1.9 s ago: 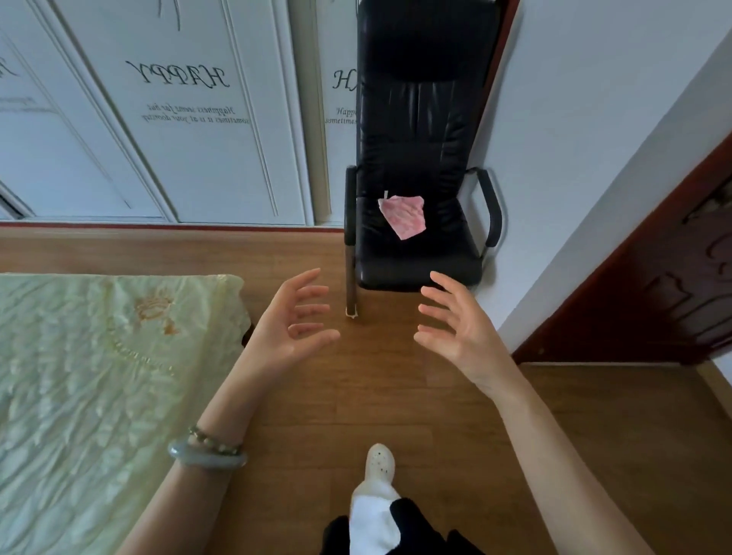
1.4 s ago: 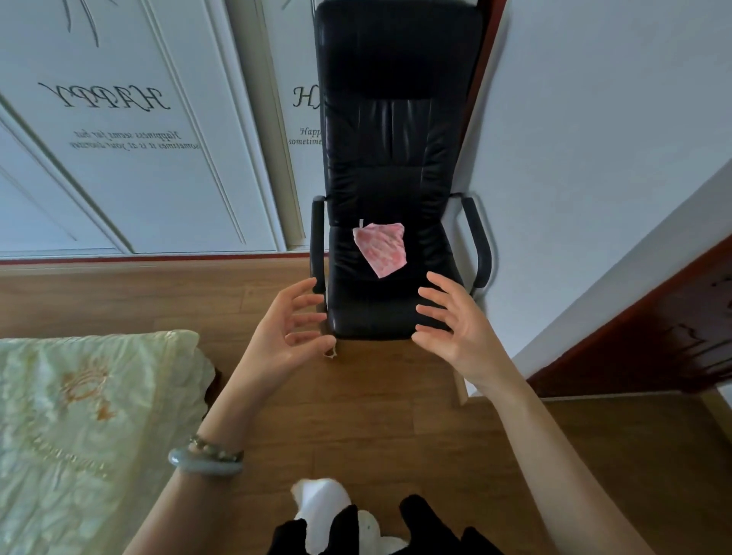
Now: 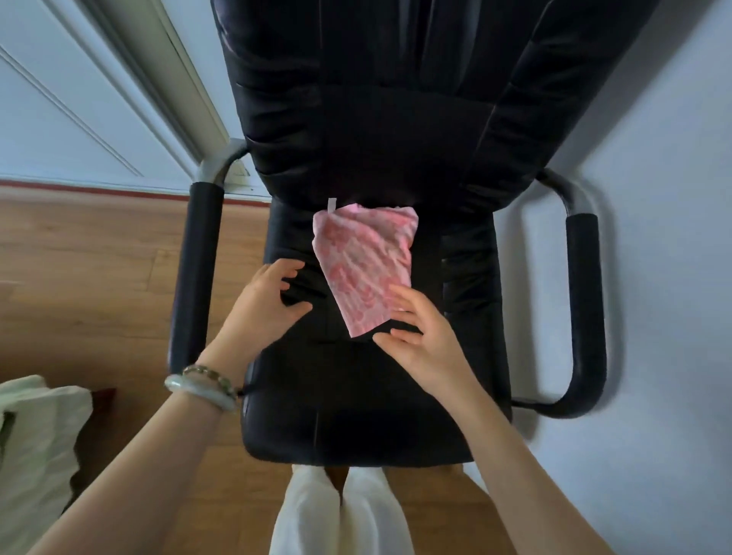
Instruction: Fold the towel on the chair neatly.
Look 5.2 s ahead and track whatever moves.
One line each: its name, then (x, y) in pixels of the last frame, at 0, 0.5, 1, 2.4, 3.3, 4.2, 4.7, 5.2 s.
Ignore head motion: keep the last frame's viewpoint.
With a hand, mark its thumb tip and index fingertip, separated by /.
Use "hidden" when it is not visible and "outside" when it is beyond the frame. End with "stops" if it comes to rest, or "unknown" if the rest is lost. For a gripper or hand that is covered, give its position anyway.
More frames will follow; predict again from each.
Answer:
pink floral towel: (365, 263) (365, 263) (366, 263) (392, 293) (380, 300) (373, 363) (372, 355) (368, 354)
left hand: (308, 305)/(301, 264) (302, 273)/(318, 240) (307, 282)/(322, 257) (289, 280)/(295, 278) (302, 343)/(307, 335) (302, 344)/(306, 340) (306, 331)/(298, 309) (440, 397)/(452, 371)
right hand: (372, 332)/(386, 283) (347, 326)/(357, 304) (354, 333)/(356, 321) (484, 267)/(479, 261) (463, 333)/(456, 332) (439, 342)/(438, 339) (432, 327)/(436, 316) (426, 331)/(426, 324)

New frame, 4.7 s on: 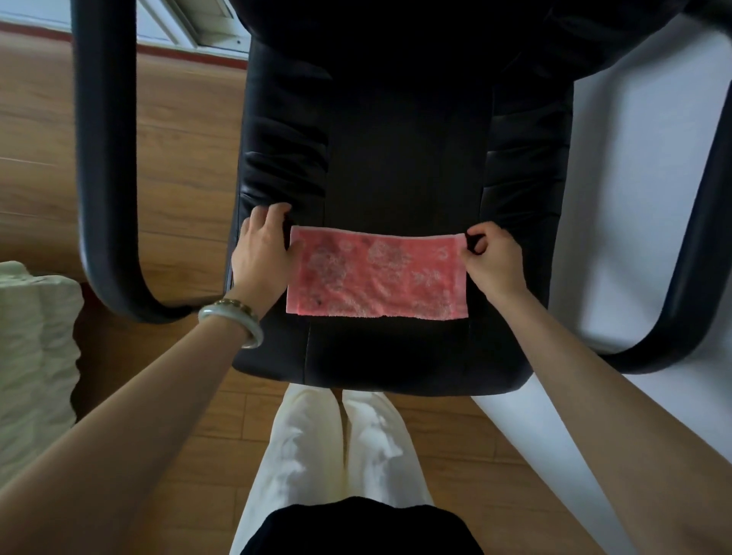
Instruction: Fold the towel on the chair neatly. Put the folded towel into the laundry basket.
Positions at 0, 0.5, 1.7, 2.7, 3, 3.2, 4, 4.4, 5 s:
pink floral towel: (377, 275) (374, 272) (327, 282) (333, 272) (331, 274) (335, 284) hidden hidden hidden
left hand: (294, 238)/(285, 209) (457, 332)/(477, 303) (290, 303)/(280, 306) (298, 267)/(283, 260) (306, 273)/(301, 267) (306, 286)/(309, 276) unknown
right hand: (459, 245)/(466, 232) (450, 251)/(451, 241) (299, 232)/(300, 224) (363, 273)/(366, 263) (361, 275)/(356, 264) (368, 281)/(358, 265) unknown

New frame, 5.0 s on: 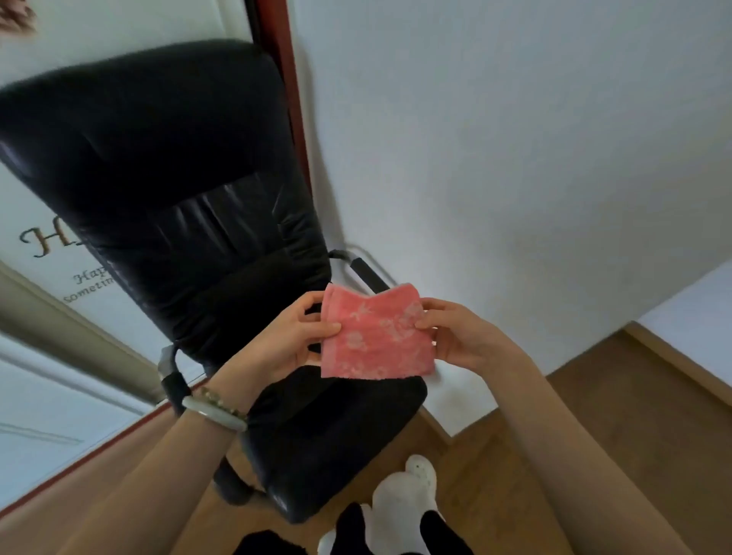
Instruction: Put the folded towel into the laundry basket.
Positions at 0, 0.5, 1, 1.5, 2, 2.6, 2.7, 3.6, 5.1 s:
pink floral towel: (376, 334) (580, 405) outside outside hidden hidden hidden hidden hidden
left hand: (343, 325)/(343, 298) (548, 377)/(559, 350) outside outside unknown
right hand: (408, 327)/(395, 311) (635, 428)/(623, 399) outside unknown

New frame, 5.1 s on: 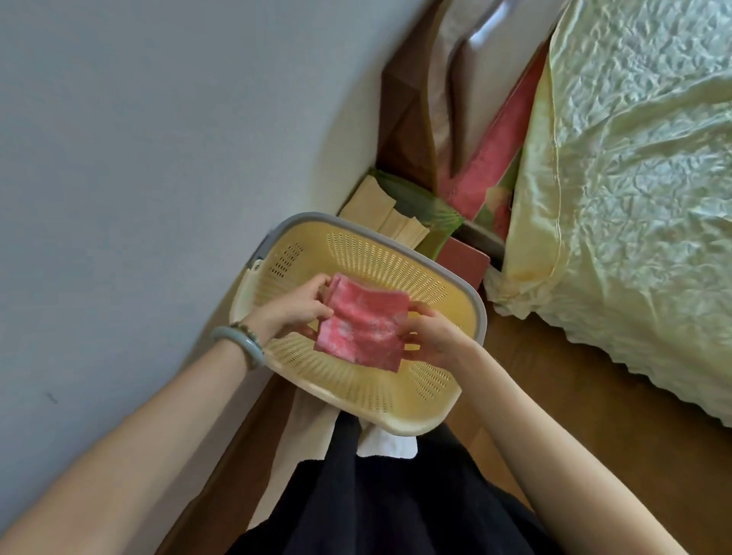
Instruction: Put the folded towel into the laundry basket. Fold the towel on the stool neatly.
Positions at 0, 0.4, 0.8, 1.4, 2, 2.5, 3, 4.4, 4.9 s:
pink floral towel: (364, 324) (363, 342) (367, 328) (362, 322) (360, 323) (360, 323) (360, 323) hidden hidden
left hand: (332, 317)/(342, 296) (340, 326)/(352, 316) (350, 317)/(359, 307) (339, 312)/(337, 292) (355, 318)/(362, 301) (351, 304)/(370, 269) (599, 397)/(721, 250) unknown
right hand: (394, 336)/(391, 309) (389, 342)/(388, 331) (387, 340)/(391, 326) (382, 329)/(395, 323) (367, 327)/(374, 308) (386, 304)/(404, 258) (645, 432)/outside unknown

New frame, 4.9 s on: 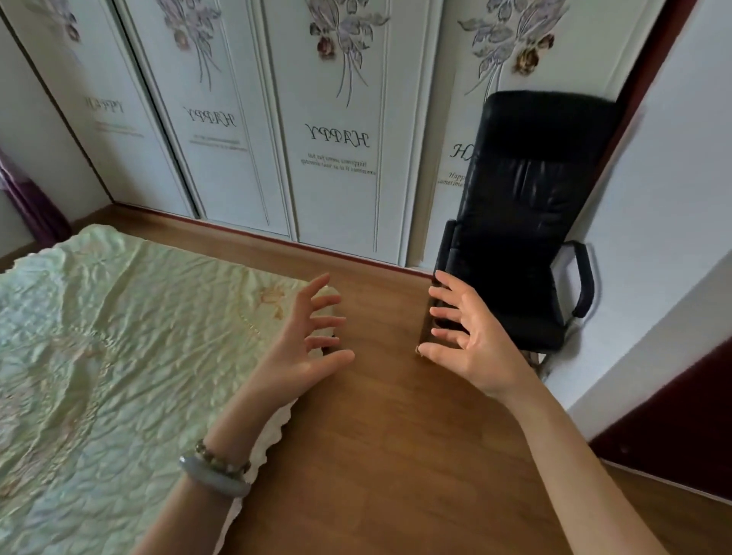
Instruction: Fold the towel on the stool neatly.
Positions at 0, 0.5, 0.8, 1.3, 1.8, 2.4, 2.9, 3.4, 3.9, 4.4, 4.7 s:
left hand: (357, 351)/(333, 273) (393, 215)/(374, 178) (396, 180)/(375, 154) (364, 142)/(346, 117) (331, 123)/(311, 105) (289, 111)/(267, 97) (225, 105)/(204, 86) (173, 102)/(150, 86) (126, 90)/(101, 80) (67, 92)/(39, 81) (30, 88)/outside
right hand: (414, 345)/(435, 271) (428, 211)/(438, 169) (423, 178)/(427, 144) (379, 140)/(380, 110) (343, 119)/(340, 96) (297, 105)/(288, 83) (233, 97)/(221, 77) (178, 92)/(164, 73) (131, 87)/(115, 71) (74, 87)/(55, 71) (37, 86)/(16, 68)

